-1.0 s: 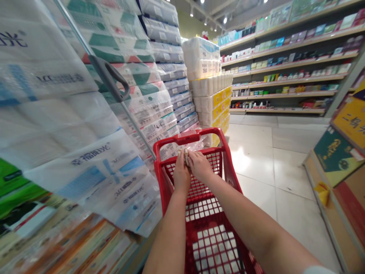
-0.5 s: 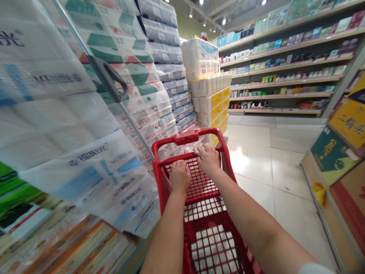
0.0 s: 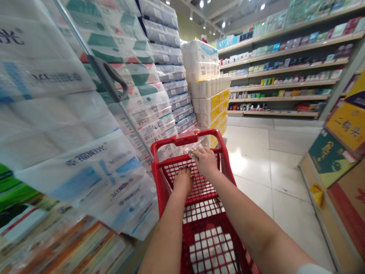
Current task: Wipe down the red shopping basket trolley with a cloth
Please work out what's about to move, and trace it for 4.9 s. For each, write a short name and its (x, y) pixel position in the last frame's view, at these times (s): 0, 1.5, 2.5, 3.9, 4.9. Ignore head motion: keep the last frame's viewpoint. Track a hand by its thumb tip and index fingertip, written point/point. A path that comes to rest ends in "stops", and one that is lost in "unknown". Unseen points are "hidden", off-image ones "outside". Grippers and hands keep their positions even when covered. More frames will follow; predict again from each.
red shopping basket trolley: (202, 216) (203, 215) (204, 215) (206, 243) outside
white cloth: (193, 154) (201, 151) (194, 160) (202, 167) (219, 229)
left hand: (192, 176)/(191, 166) (191, 166)/(189, 170) (192, 166)/(189, 170) (203, 253)/(196, 251) outside/(212, 249)
right hand: (197, 156)/(194, 153) (200, 155)/(194, 153) (196, 162)/(191, 162) (204, 180)/(197, 176) (236, 242)/(215, 228)

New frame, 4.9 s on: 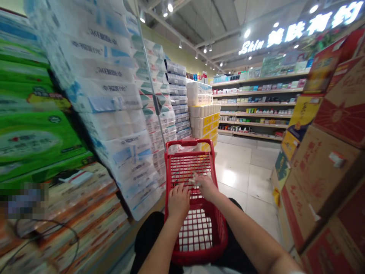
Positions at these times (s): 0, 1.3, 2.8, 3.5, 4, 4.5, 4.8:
red shopping basket trolley: (192, 199) (191, 199) (190, 201) (190, 198) (188, 194) (189, 194) (196, 192)
white cloth: (194, 180) (195, 180) (193, 188) (194, 184) (193, 181) (194, 182) (201, 183)
left hand: (189, 192)/(189, 188) (191, 188)/(189, 188) (190, 198)/(189, 191) (187, 197)/(190, 189) (189, 193)/(189, 186) (190, 195)/(191, 187) (196, 194)/(197, 184)
right hand: (201, 185)/(192, 179) (201, 181)/(195, 176) (199, 196)/(191, 189) (199, 192)/(192, 185) (199, 186)/(194, 177) (198, 196)/(191, 185) (206, 194)/(198, 183)

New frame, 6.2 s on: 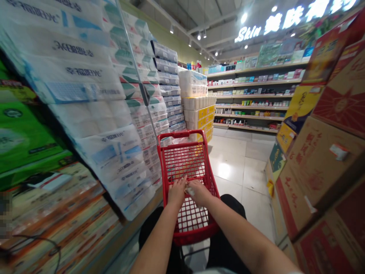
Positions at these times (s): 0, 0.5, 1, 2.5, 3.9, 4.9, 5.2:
white cloth: (190, 190) (187, 176) (189, 184) (193, 177) (186, 182) (191, 178) (190, 182)
right hand: (191, 191)/(187, 186) (191, 195)/(184, 181) (192, 187)/(187, 180) (194, 184)/(189, 177) (194, 185)/(187, 178) (195, 185)/(189, 173) (194, 192)/(187, 187)

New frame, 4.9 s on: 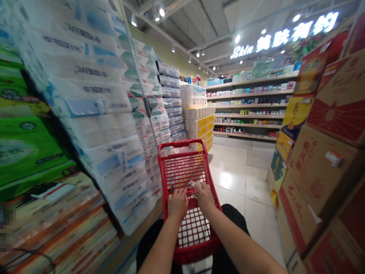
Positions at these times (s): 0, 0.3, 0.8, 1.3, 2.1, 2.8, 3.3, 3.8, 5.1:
red shopping basket trolley: (188, 198) (189, 199) (189, 200) (187, 199) (187, 200) (188, 196) (186, 193) (187, 191) (186, 189)
white cloth: (193, 187) (193, 192) (193, 189) (192, 188) (195, 185) (197, 174) (193, 172) (195, 170) (189, 161)
left hand: (186, 197)/(187, 189) (186, 201)/(188, 192) (186, 199)/(187, 191) (186, 199)/(187, 192) (186, 198)/(187, 191) (185, 193)/(186, 189) (186, 192)/(185, 194) (184, 178)/(182, 184) (180, 174)/(181, 177)
right hand: (197, 194)/(192, 183) (197, 202)/(190, 197) (198, 197)/(191, 191) (194, 197)/(189, 187) (197, 195)/(192, 183) (198, 178)/(192, 174) (191, 177)/(190, 172) (194, 173)/(193, 167) (188, 166)/(186, 162)

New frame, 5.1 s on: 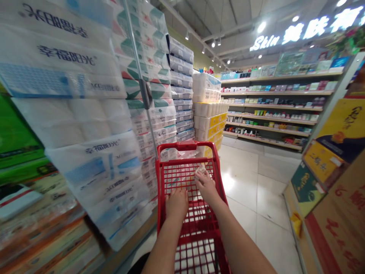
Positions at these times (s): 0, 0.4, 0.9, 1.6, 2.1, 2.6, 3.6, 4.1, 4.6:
white cloth: (200, 172) (186, 177) (195, 171) (189, 177) (185, 181) (198, 173) (188, 178) (196, 176) (186, 181)
right hand: (198, 180)/(195, 172) (188, 187)/(182, 179) (194, 181)/(192, 170) (193, 186)/(189, 173) (193, 188)/(186, 182) (198, 183)/(194, 178) (193, 188)/(186, 183) (198, 186)/(193, 182) (197, 187)/(191, 183)

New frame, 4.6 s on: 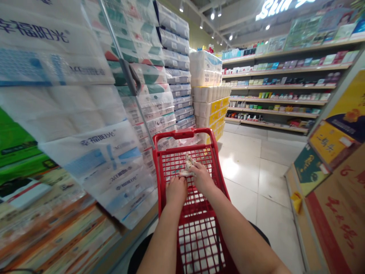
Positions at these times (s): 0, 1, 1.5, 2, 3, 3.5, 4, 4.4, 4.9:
white cloth: (188, 167) (192, 165) (194, 162) (197, 166) (188, 168) (198, 164) (193, 172) (194, 172) hidden

